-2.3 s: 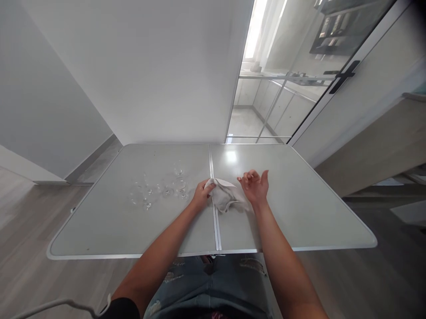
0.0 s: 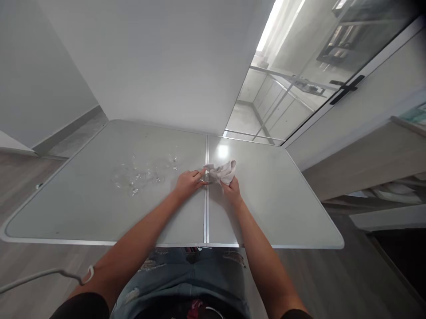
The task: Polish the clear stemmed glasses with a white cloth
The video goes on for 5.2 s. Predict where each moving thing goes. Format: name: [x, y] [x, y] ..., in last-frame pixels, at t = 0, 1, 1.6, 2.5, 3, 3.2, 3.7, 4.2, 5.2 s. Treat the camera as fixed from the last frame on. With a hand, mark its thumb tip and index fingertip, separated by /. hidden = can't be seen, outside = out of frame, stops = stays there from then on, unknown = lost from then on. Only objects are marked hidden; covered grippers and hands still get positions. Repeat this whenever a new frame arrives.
left hand: [207, 183]/[206, 170] [208, 184]/[206, 171] [208, 183]/[206, 170] [209, 183]/[206, 176] [211, 186]/[207, 180] [210, 184]/[206, 179] [208, 184]/[203, 178] stops
right hand: [218, 179]/[218, 176] [216, 181]/[214, 173] [219, 179]/[218, 174] [223, 178]/[221, 175] [220, 184]/[223, 188] [222, 181]/[221, 180] [218, 180]/[218, 181] stops

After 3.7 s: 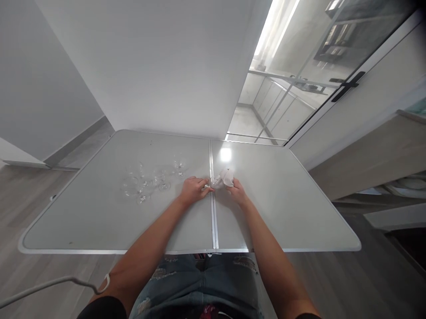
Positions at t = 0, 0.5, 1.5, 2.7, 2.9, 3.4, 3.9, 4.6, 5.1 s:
white cloth: [227, 178] [227, 180] [229, 178] [230, 177] [226, 178] [234, 173] [227, 176] [221, 177] [214, 177]
left hand: [214, 189]/[209, 183] [214, 189]/[209, 184] [214, 187]/[210, 181] [213, 187]/[209, 182] [213, 188]/[209, 181] [214, 187]/[209, 181] [216, 194]/[209, 194] [214, 184]/[209, 184] [209, 186]/[211, 183]
right hand: [224, 184]/[224, 185] [222, 186]/[222, 185] [224, 185]/[223, 183] [226, 185]/[225, 176] [220, 185]/[220, 181] [235, 181]/[232, 179] [231, 181]/[226, 180] [230, 175]/[220, 174] [216, 189]/[209, 179]

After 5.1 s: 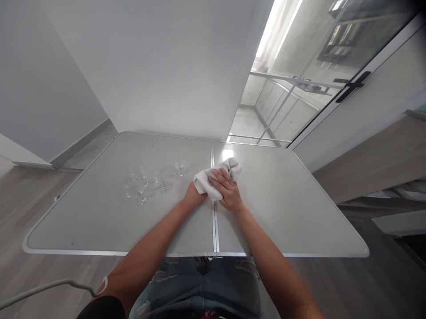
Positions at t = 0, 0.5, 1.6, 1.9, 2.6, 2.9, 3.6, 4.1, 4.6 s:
white cloth: [214, 179] hidden hidden [228, 171] [226, 177] [220, 176] [209, 174] [220, 179] [219, 181]
clear stemmed glass: [220, 182] [222, 184] [223, 184] [217, 176] [222, 184] [217, 174] [210, 184] [203, 173] [207, 178]
left hand: [210, 187]/[212, 185] [214, 188]/[215, 187] [215, 189]/[210, 190] [208, 179]/[203, 181] [215, 188]/[206, 190] [211, 180]/[203, 185] [215, 182]/[210, 176] [209, 179]/[204, 166] [213, 185]/[209, 169]

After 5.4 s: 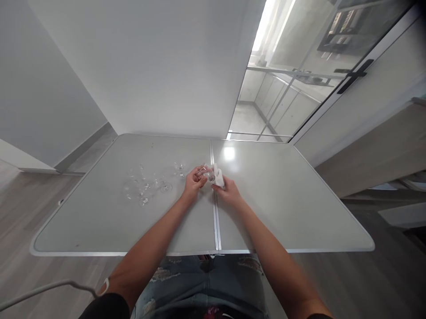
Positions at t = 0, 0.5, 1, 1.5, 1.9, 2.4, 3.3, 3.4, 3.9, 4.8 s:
white cloth: [218, 176] [221, 179] [220, 182] [216, 178] [221, 183] [221, 181] [215, 179] [215, 180] [211, 186] [215, 188]

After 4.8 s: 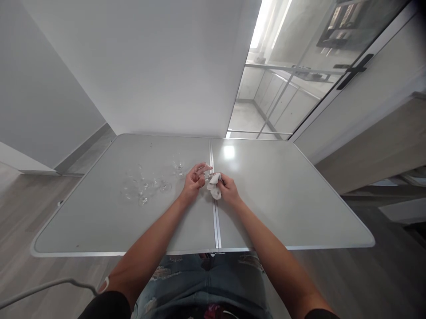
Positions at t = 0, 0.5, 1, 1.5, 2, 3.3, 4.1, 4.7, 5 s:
white cloth: [214, 186] [216, 183] [213, 186] [213, 182] [219, 182] [230, 171] [227, 172] [227, 172] [225, 174]
right hand: [216, 178]/[211, 178] [220, 178]/[214, 175] [211, 184]/[210, 183] [210, 186]/[211, 182] [219, 179]/[217, 182] [232, 167]/[225, 163] [230, 169]/[223, 164] stops

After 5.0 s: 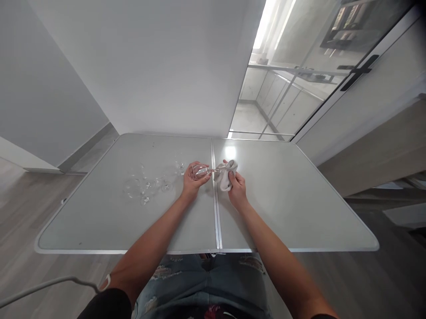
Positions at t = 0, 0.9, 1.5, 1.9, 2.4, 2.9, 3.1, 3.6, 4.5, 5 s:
white cloth: [226, 175] [223, 176] [225, 177] [225, 178] [225, 179] [225, 178] [229, 175] [221, 188] [221, 186] [231, 185]
clear stemmed glass: [202, 171] [202, 171] [202, 170] [203, 172] [202, 171] [201, 171] [206, 175] [202, 171] [210, 181] [238, 168]
left hand: [210, 178]/[201, 166] [210, 178]/[201, 166] [210, 177]/[200, 165] [210, 178]/[201, 166] [210, 177]/[200, 166] [210, 177]/[200, 166] [213, 182]/[204, 168] [210, 177]/[200, 166] [220, 188]/[213, 172] [214, 180]/[209, 172]
right hand: [230, 171]/[224, 166] [228, 171]/[223, 176] [227, 173]/[225, 179] [226, 174]/[223, 176] [227, 174]/[224, 177] [228, 175]/[227, 182] [230, 172]/[226, 176] [221, 180]/[220, 175] [219, 183]/[218, 182] [230, 173]/[229, 175]

